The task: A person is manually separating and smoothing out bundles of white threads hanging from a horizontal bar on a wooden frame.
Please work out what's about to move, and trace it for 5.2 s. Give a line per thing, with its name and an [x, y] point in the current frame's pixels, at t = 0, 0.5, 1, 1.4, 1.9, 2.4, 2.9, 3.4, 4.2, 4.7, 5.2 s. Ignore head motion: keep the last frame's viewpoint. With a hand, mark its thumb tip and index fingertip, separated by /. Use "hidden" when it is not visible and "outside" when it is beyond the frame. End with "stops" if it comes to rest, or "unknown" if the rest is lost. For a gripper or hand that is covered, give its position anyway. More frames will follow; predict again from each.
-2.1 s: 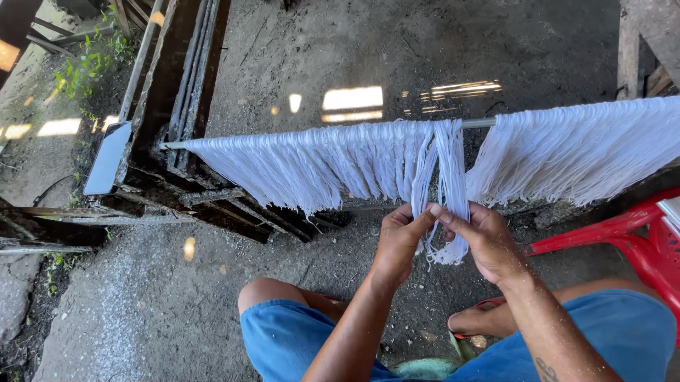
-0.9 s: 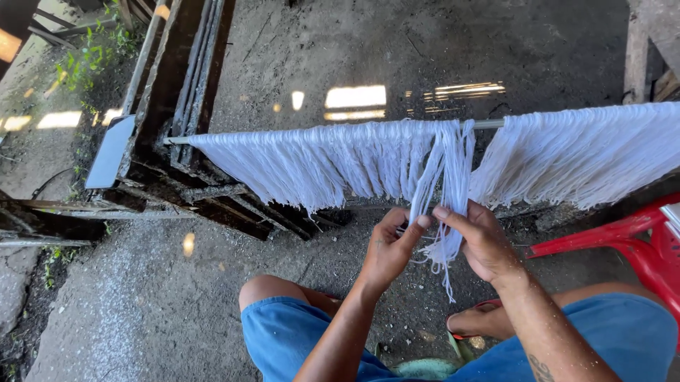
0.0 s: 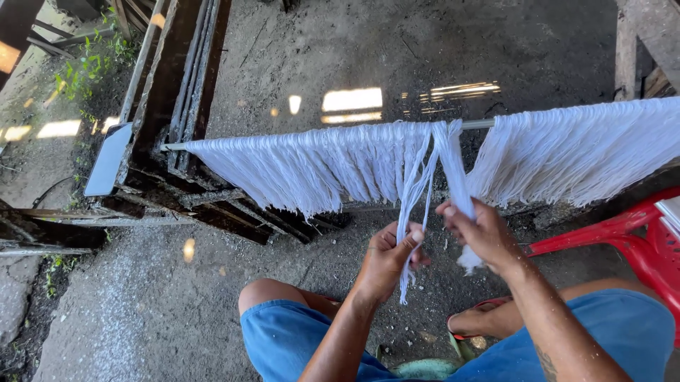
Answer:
bundle of white threads: [453, 183] [450, 191] [456, 184] [443, 191] [448, 186] [458, 168] [452, 190] [447, 193] stops
left hand: [422, 233]/[425, 237] [425, 236]/[422, 235] [424, 242]/[425, 246] [443, 238]/[440, 245] [423, 212]/[426, 218] [415, 222]/[414, 222] [412, 220]/[416, 222] [435, 247]/[428, 249] [432, 256]/[428, 257] [431, 263]/[424, 264] [433, 262]/[425, 262]
right hand: [449, 211]/[443, 213] [442, 223]/[436, 227] [457, 217]/[460, 216] [431, 206]/[429, 207] [433, 208]/[435, 208] [462, 192]/[453, 188] [441, 215]/[436, 223] [436, 231]/[434, 221] [440, 251]/[434, 240] [450, 250]/[449, 255] [433, 248]/[433, 255]

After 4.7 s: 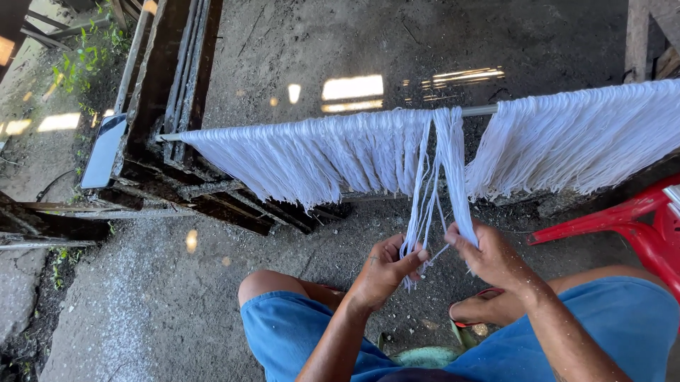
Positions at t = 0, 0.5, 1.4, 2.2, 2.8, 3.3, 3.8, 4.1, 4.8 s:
bundle of white threads: [450, 183] [446, 185] [438, 175] [450, 179] [443, 178] [444, 182] [450, 185] [451, 180] [461, 181]
left hand: [431, 253]/[425, 254] [433, 252]/[425, 252] [427, 221]/[429, 226] [416, 231]/[419, 231] [409, 239]/[408, 241] [413, 241]/[412, 242] [414, 243]/[414, 245] [391, 236]/[388, 241] [417, 249]/[416, 251]
right hand: [450, 239]/[450, 245] [433, 238]/[433, 245] [421, 195]/[425, 203] [445, 199]/[425, 203] [418, 218]/[430, 236] [416, 229]/[417, 239] [434, 227]/[425, 230] [442, 223]/[440, 226] [459, 224]/[458, 232]

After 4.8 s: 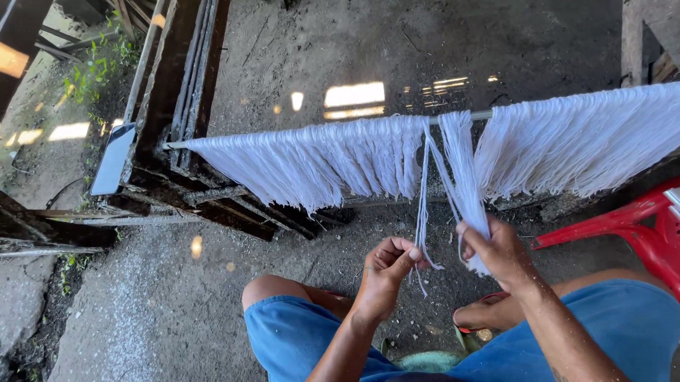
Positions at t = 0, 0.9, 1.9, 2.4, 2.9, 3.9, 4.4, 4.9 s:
bundle of white threads: [461, 185] [455, 188] [455, 189] [462, 189] [468, 169] [433, 142] [446, 157] [450, 162]
left hand: [418, 251]/[417, 253] [435, 222]/[438, 225] [407, 220]/[413, 222] [432, 219]/[438, 225] [402, 259]/[406, 286] [406, 135]/[411, 112] [407, 140]/[404, 106] [436, 177]/[405, 183]
right hand: [460, 227]/[459, 235] [438, 235]/[439, 237] [440, 217]/[434, 233] [456, 226]/[461, 248] [467, 200]/[466, 220] [424, 128]/[421, 139] [444, 135]/[426, 140] [441, 195]/[433, 178]

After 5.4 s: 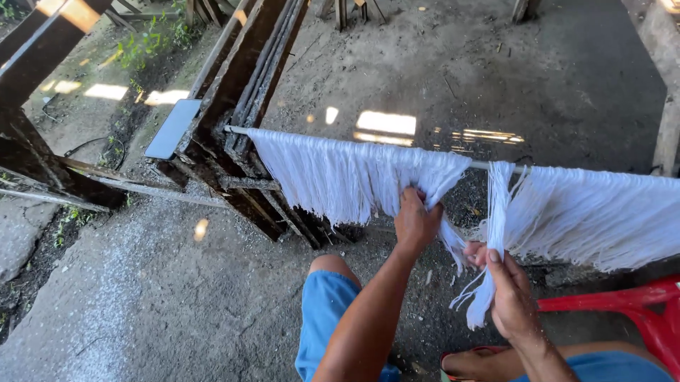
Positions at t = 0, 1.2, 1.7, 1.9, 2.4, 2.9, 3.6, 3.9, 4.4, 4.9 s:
bundle of white threads: [495, 236] [483, 233] [483, 224] [467, 218] [474, 224] [477, 219] [471, 219] [472, 222] [465, 221] [461, 223]
left hand: [440, 203]/[422, 198] [482, 242]/[481, 249] [483, 251]/[483, 243] [456, 234]/[458, 235] [465, 236]/[464, 243] [472, 250]/[483, 264] [480, 243]/[462, 245] [481, 259]/[470, 259] [466, 246]/[462, 244] [465, 256]/[458, 260]
right hand: [492, 254]/[479, 268] [464, 290]/[455, 291] [479, 231]/[483, 241] [511, 237]/[507, 245] [492, 235]/[491, 246] [476, 235]/[470, 253] [462, 273]/[450, 293] [483, 277]/[473, 268] [503, 254]/[495, 257] [481, 263]/[472, 257]

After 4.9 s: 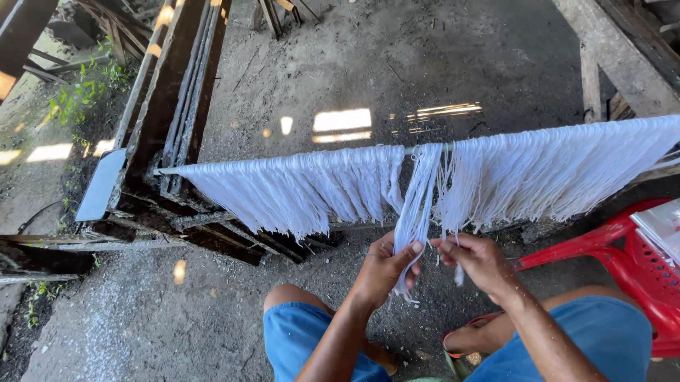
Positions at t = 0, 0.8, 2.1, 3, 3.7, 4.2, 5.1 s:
left hand: [422, 244]/[417, 249] [424, 254]/[418, 253] [433, 269]/[430, 267] [410, 245]/[410, 252] [408, 250]/[407, 250] [417, 247]/[415, 252] [398, 259]/[399, 263]
right hand: [444, 244]/[436, 240] [443, 233]/[434, 238] [439, 234]/[423, 228] [420, 235]/[417, 237] [429, 241]/[422, 242] [431, 220]/[424, 222] [454, 229]/[443, 227]

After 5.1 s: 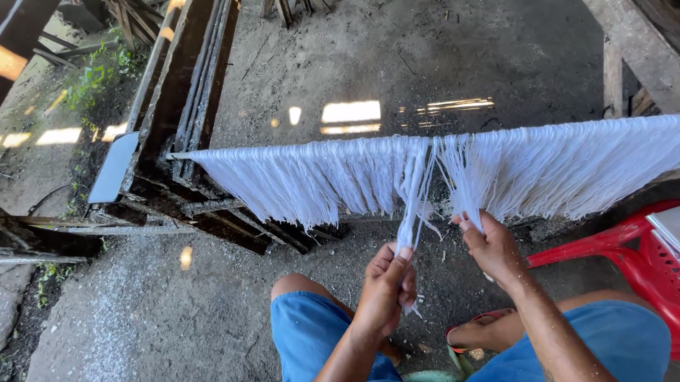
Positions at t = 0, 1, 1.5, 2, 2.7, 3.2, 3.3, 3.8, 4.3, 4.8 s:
bundle of white threads: [436, 193] [436, 202] [466, 191] [441, 202] [434, 199] [438, 200] [438, 200] [439, 199] [445, 191] [437, 198]
left hand: [409, 251]/[410, 255] [413, 242]/[419, 254] [367, 226]/[375, 229] [423, 233]/[426, 235] [415, 241]/[419, 250] [400, 231]/[405, 232] [383, 229]/[388, 233] [439, 225]/[437, 225] [445, 207]/[444, 213] [411, 222]/[418, 226]
right hand: [466, 223]/[454, 221] [426, 239]/[417, 233] [492, 223]/[492, 221] [454, 243]/[452, 243] [429, 230]/[424, 230] [443, 228]/[437, 228] [457, 221]/[455, 223] [451, 231]/[448, 230] [444, 203]/[443, 204] [456, 233]/[453, 255]

